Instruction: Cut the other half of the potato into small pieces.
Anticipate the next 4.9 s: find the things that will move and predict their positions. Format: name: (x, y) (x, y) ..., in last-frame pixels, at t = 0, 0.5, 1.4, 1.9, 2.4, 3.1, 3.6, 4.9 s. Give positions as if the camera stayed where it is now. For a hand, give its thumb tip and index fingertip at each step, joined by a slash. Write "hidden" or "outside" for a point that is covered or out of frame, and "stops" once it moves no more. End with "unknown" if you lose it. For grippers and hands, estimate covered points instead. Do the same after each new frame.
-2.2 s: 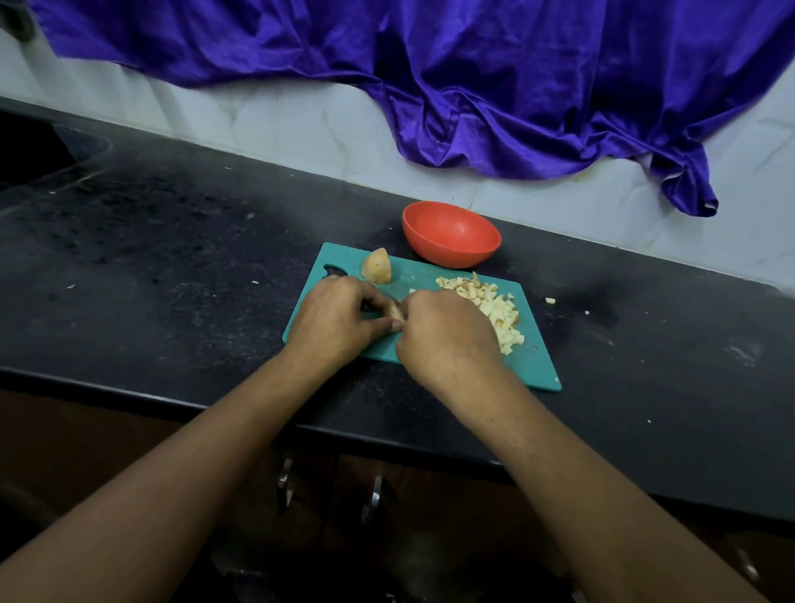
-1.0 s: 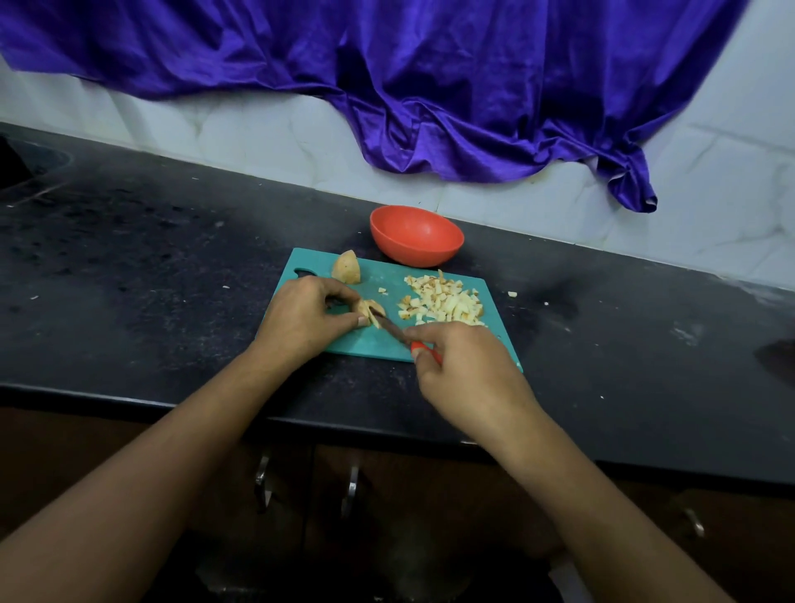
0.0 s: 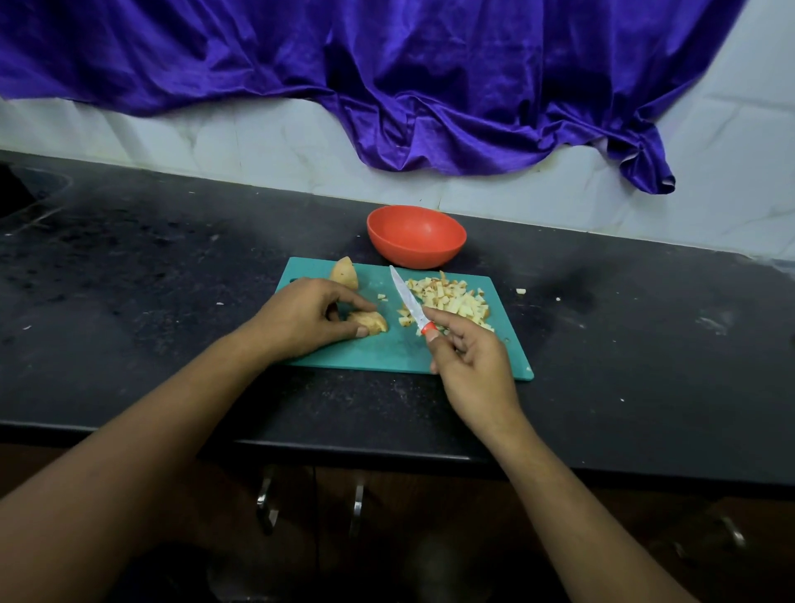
small knife with red handle: (417, 312) (413, 313) (401, 318) (374, 309) (374, 306) hidden hidden hidden
left hand: (367, 331)/(375, 308) (381, 327)/(358, 309) (375, 319)/(368, 301) (368, 317)/(362, 300) (368, 318)/(363, 302) (367, 321)/(365, 306) (368, 320)/(364, 303) (360, 321)/(362, 310)
right hand: (428, 331)/(424, 305) (427, 334)/(422, 308) (415, 323)/(404, 311) (386, 314)/(378, 310) (378, 311)/(379, 308) (382, 323)/(377, 313) (390, 361)/(382, 310) (376, 321)/(376, 315)

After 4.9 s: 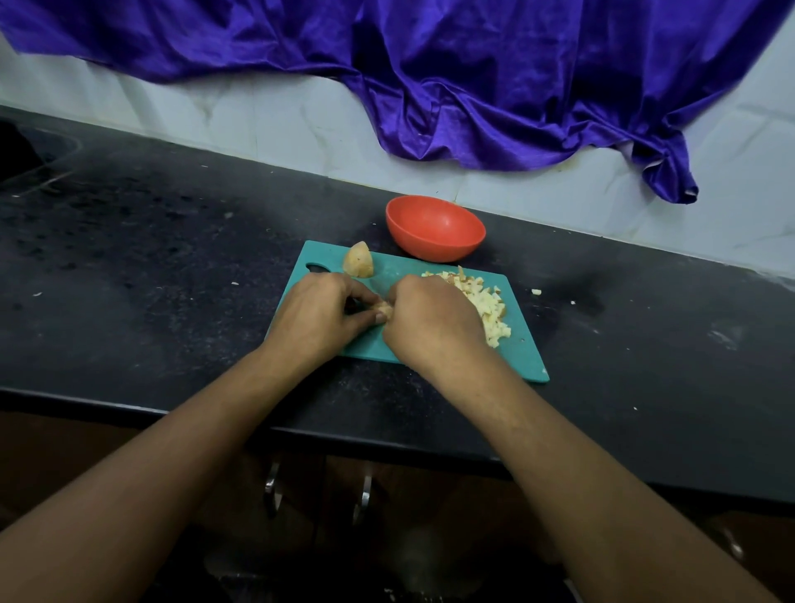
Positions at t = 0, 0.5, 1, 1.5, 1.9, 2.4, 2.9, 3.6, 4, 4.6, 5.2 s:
small knife with red handle: hidden hidden (418, 308) (388, 301) (399, 306) (412, 312) (402, 309) hidden hidden (414, 308) (388, 307)
right hand: (396, 312)/(395, 307) (403, 353)/(398, 299) (432, 316)/(414, 293) (392, 303)/(391, 296) (393, 327)/(386, 308) (426, 343)/(419, 301) (414, 318)/(394, 297) (383, 328)/(380, 309) (391, 352)/(387, 301) (429, 317)/(413, 291) (396, 319)/(387, 295)

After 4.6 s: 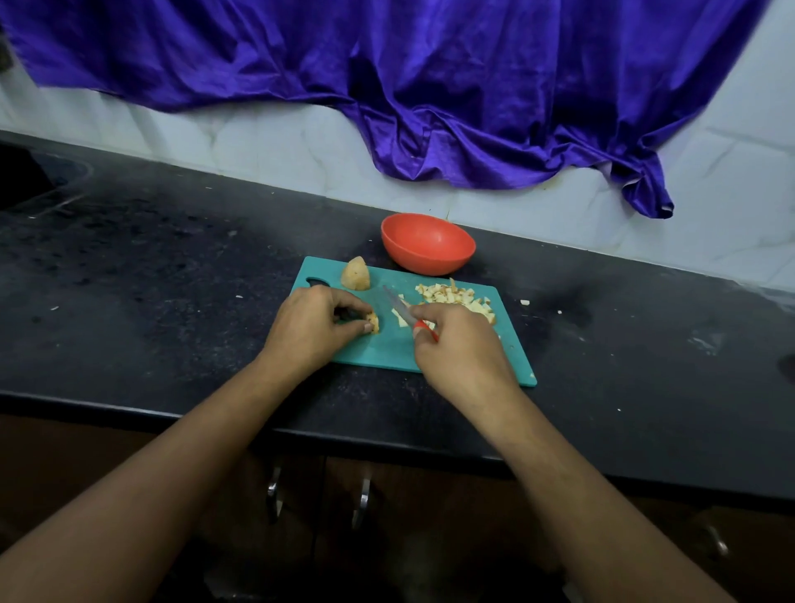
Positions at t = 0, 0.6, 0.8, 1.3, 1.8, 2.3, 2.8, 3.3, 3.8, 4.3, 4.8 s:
small knife with red handle: (409, 317) (384, 316) (379, 320) (391, 324) (402, 328) (412, 332) (398, 325) (445, 320) (426, 315) (432, 314) (420, 315)
potato wedge: (355, 274) (355, 274) (355, 274) (355, 274) (355, 274) (355, 274) (355, 274) (355, 274) (359, 273) (360, 282) (363, 306)
left hand: (372, 325)/(370, 308) (371, 324)/(369, 313) (370, 324)/(369, 311) (370, 319)/(369, 312) (367, 319)/(368, 310) (367, 316)/(368, 306) (342, 298)/(348, 294) (347, 301)/(352, 298) (352, 296)/(354, 283) (373, 291)/(360, 252) (374, 311)/(374, 287)
right hand: (422, 324)/(407, 301) (391, 326)/(383, 305) (387, 330)/(380, 316) (381, 335)/(378, 309) (375, 351)/(378, 303) (419, 337)/(413, 315) (419, 341)/(404, 315) (456, 328)/(442, 305) (439, 331)/(427, 298) (443, 330)/(436, 301) (436, 336)/(424, 305)

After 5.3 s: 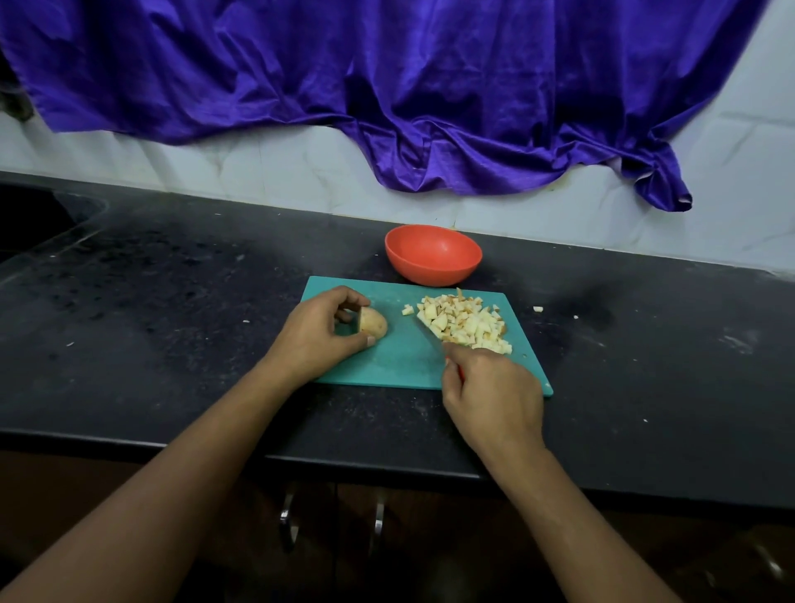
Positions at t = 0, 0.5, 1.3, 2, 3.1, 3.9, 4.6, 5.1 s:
small knife with red handle: (436, 339) (438, 334) (437, 335) (436, 337) (381, 316) (372, 309) (415, 342) (380, 325)
left hand: (373, 340)/(369, 306) (374, 322)/(367, 299) (386, 328)/(376, 296) (383, 332)/(374, 303) (375, 334)/(373, 311) (374, 331)/(375, 309) (375, 336)/(368, 311) (373, 338)/(369, 315)
right hand: (451, 356)/(443, 337) (451, 347)/(448, 327) (449, 349)/(445, 331) (447, 349)/(444, 329) (397, 339)/(385, 297) (383, 363)/(384, 304) (426, 358)/(412, 322) (395, 340)/(382, 313)

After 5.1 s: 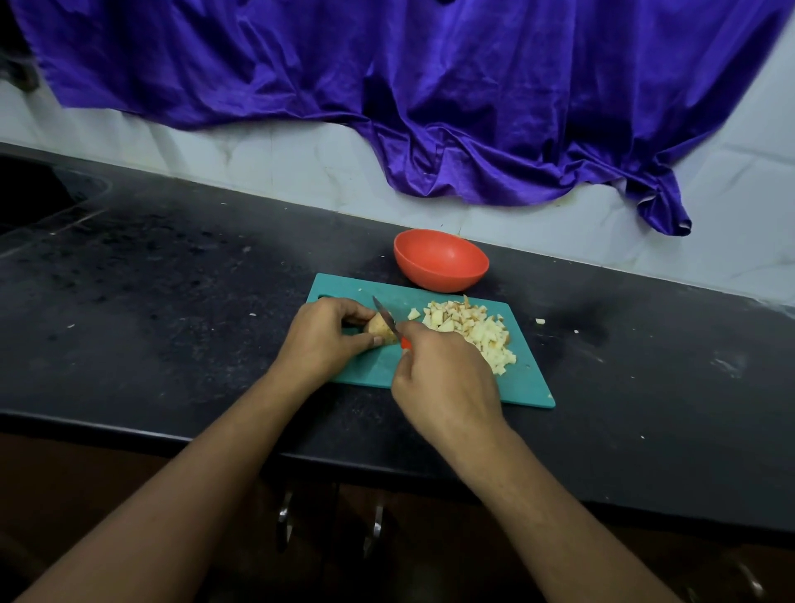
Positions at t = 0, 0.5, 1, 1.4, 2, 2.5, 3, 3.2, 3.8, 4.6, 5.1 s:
small knife with red handle: (394, 327) (379, 306) (396, 333) (410, 354) (383, 317) (386, 314) (426, 325) (423, 332) (391, 314) (403, 321) (386, 314)
left hand: (381, 340)/(378, 316) (379, 335)/(378, 314) (379, 336)/(379, 316) (377, 335)/(375, 316) (380, 338)/(376, 320) (377, 335)/(375, 320) (410, 330)/(387, 316) (382, 334)/(386, 317) (377, 333)/(377, 317) stops
right hand: (409, 343)/(396, 315) (396, 344)/(391, 297) (396, 372)/(393, 319) (425, 370)/(415, 335) (396, 348)/(387, 314) (396, 360)/(393, 307) (435, 342)/(428, 306) (433, 350)/(424, 311) (410, 317)/(405, 329) (419, 334)/(399, 319) (394, 324)/(390, 324)

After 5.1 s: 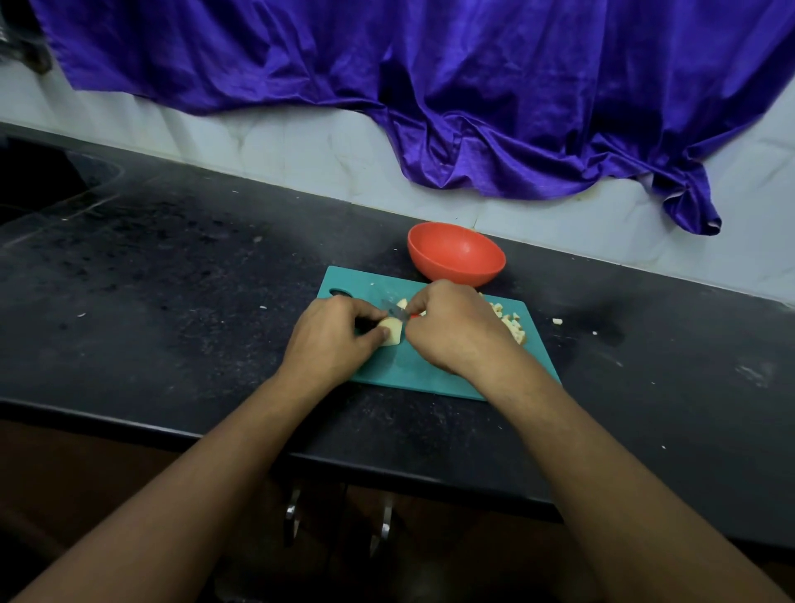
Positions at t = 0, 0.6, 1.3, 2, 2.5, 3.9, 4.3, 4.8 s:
small knife with red handle: (400, 312) (400, 336) (399, 315) (403, 356) (398, 313) (423, 338) (395, 321) (403, 339)
left hand: (386, 327)/(386, 310) (385, 328)/(386, 311) (383, 330)/(384, 320) (382, 329)/(381, 318) (380, 329)/(381, 322) (383, 331)/(386, 317) (382, 330)/(382, 325) (381, 330)/(381, 327)
right hand: (408, 322)/(404, 322) (400, 374)/(401, 327) (410, 328)/(400, 321) (409, 373)/(398, 333) (408, 330)/(395, 320) (428, 351)/(415, 321) (407, 341)/(404, 331) (386, 367)/(389, 327)

